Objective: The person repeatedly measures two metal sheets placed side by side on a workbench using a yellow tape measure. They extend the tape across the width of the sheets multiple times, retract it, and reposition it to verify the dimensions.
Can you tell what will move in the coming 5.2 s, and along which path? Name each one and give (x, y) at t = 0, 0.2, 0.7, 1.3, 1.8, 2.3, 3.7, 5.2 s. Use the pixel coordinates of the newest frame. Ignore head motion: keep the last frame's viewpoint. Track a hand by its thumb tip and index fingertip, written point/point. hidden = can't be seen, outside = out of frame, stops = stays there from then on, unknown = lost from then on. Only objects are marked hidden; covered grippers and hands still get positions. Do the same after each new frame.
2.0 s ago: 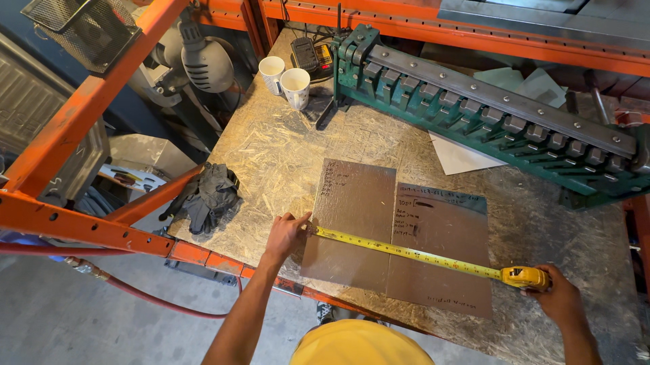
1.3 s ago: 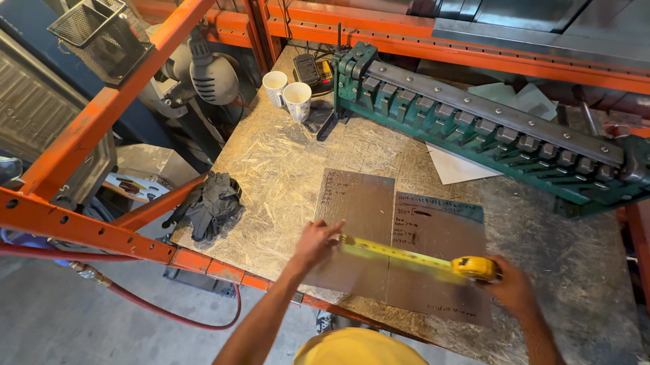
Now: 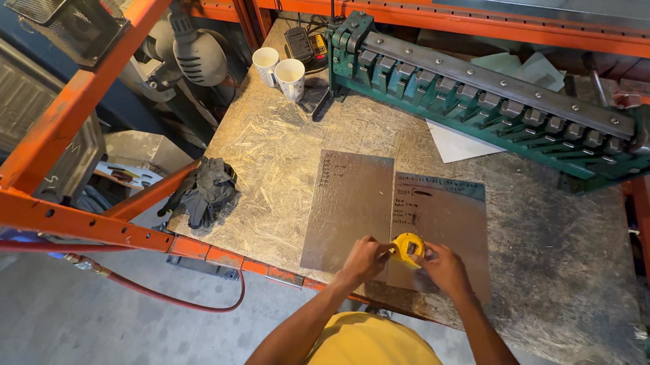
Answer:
yellow tape measure: (408, 249) (409, 250) (409, 250) (409, 250) (409, 250) (409, 250) (393, 262) (461, 242)
left hand: (388, 256)/(393, 252) (367, 232)/(369, 224) (349, 229)/(346, 210) (349, 228)/(346, 210) (349, 228)/(346, 210) (348, 229)/(345, 211) (383, 266)/(381, 253) (315, 221)/(312, 219)
right hand: (412, 258)/(423, 245) (444, 245)/(453, 231) (456, 250)/(462, 237) (456, 251)/(461, 237) (456, 251)/(461, 237) (422, 248)/(429, 226) (388, 283)/(389, 245) (467, 256)/(459, 230)

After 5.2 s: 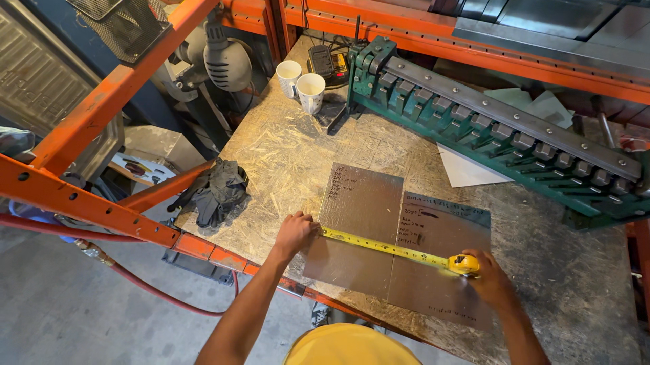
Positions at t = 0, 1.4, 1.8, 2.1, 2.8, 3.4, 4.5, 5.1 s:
yellow tape measure: (463, 266) (460, 264) (421, 267) (415, 267) (472, 284) (545, 310) (530, 305) (427, 280)
left hand: (320, 231)/(317, 229) (324, 240)/(327, 230) (375, 254)/(380, 253) (394, 271)/(397, 261) (400, 273)/(397, 266) (397, 272)/(398, 267) (396, 272)/(399, 265) (409, 285)/(409, 273)
right hand: (468, 281)/(462, 253) (472, 280)/(461, 253) (425, 283)/(422, 256) (424, 286)/(418, 255) (483, 301)/(474, 274) (554, 326)/(550, 296) (537, 321)/(534, 291) (440, 297)/(429, 272)

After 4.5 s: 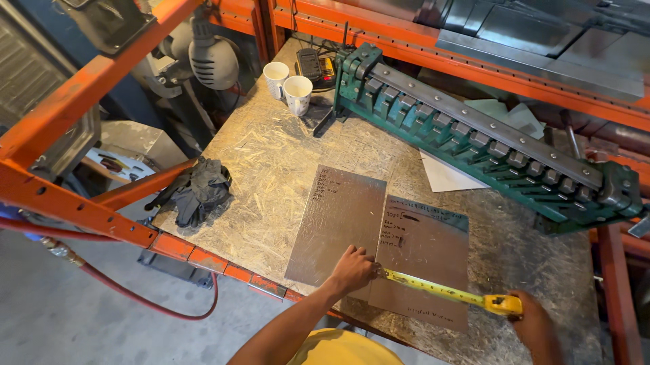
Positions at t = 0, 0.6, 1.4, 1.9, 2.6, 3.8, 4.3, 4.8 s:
yellow tape measure: (503, 305) (407, 282) (477, 286) (508, 303) (509, 304) (402, 278) (404, 269) (404, 263)
left hand: (378, 273)/(381, 266) (390, 286)/(390, 274) (300, 246)/(303, 235) (293, 244)/(296, 240) (295, 244)/(299, 239) (380, 276)/(385, 267) (391, 273)/(390, 267) (394, 269)/(391, 277)
right hand: (509, 321)/(507, 292) (419, 297)/(409, 273) (479, 301)/(479, 274) (509, 319)/(513, 296) (507, 319)/(513, 297) (401, 295)/(405, 269) (406, 284)/(419, 264) (413, 273)/(416, 262)

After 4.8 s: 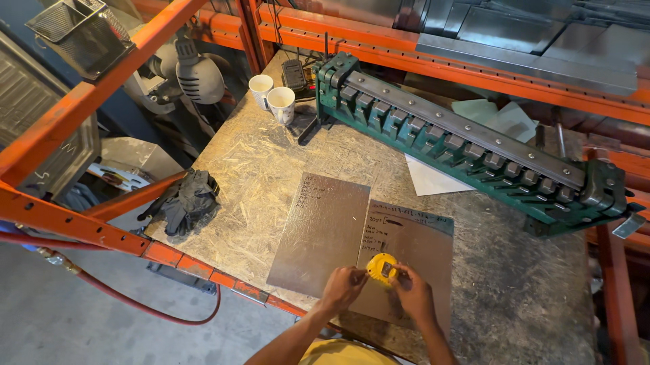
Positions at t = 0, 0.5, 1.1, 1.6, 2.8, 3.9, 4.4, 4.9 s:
yellow tape measure: (383, 269) (385, 269) (385, 269) (385, 269) (383, 269) (363, 284) (356, 280) (344, 274)
left hand: (370, 275)/(368, 284) (332, 264)/(327, 244) (333, 263)/(328, 245) (332, 264)/(327, 245) (328, 263)/(324, 244) (348, 277)/(353, 273) (319, 273)/(323, 263) (303, 270)/(306, 263)
right hand: (391, 279)/(394, 268) (415, 289)/(426, 271) (416, 289)/(427, 271) (416, 290)/(426, 271) (380, 277)/(393, 248) (357, 298)/(367, 267) (353, 296)/(354, 267) (344, 291)/(342, 264)

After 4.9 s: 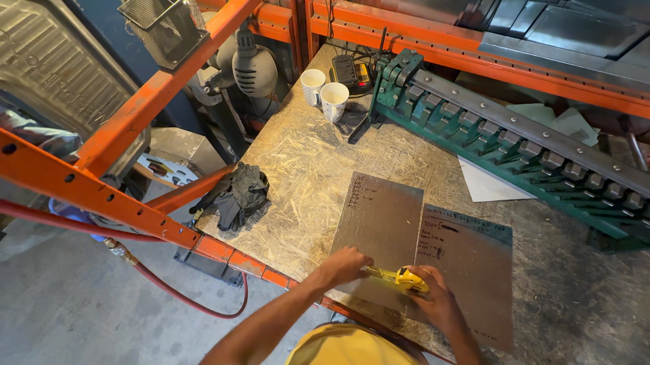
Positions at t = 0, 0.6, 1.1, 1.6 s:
yellow tape measure: (411, 281) (454, 280) (494, 293) (491, 293)
left hand: (369, 274)/(371, 267) (341, 247)/(343, 244) (333, 240)/(337, 237) (334, 240)/(339, 235)
right hand: (410, 297)/(409, 270) (453, 295)/(454, 265) (492, 310)/(496, 279) (490, 310)/(494, 281)

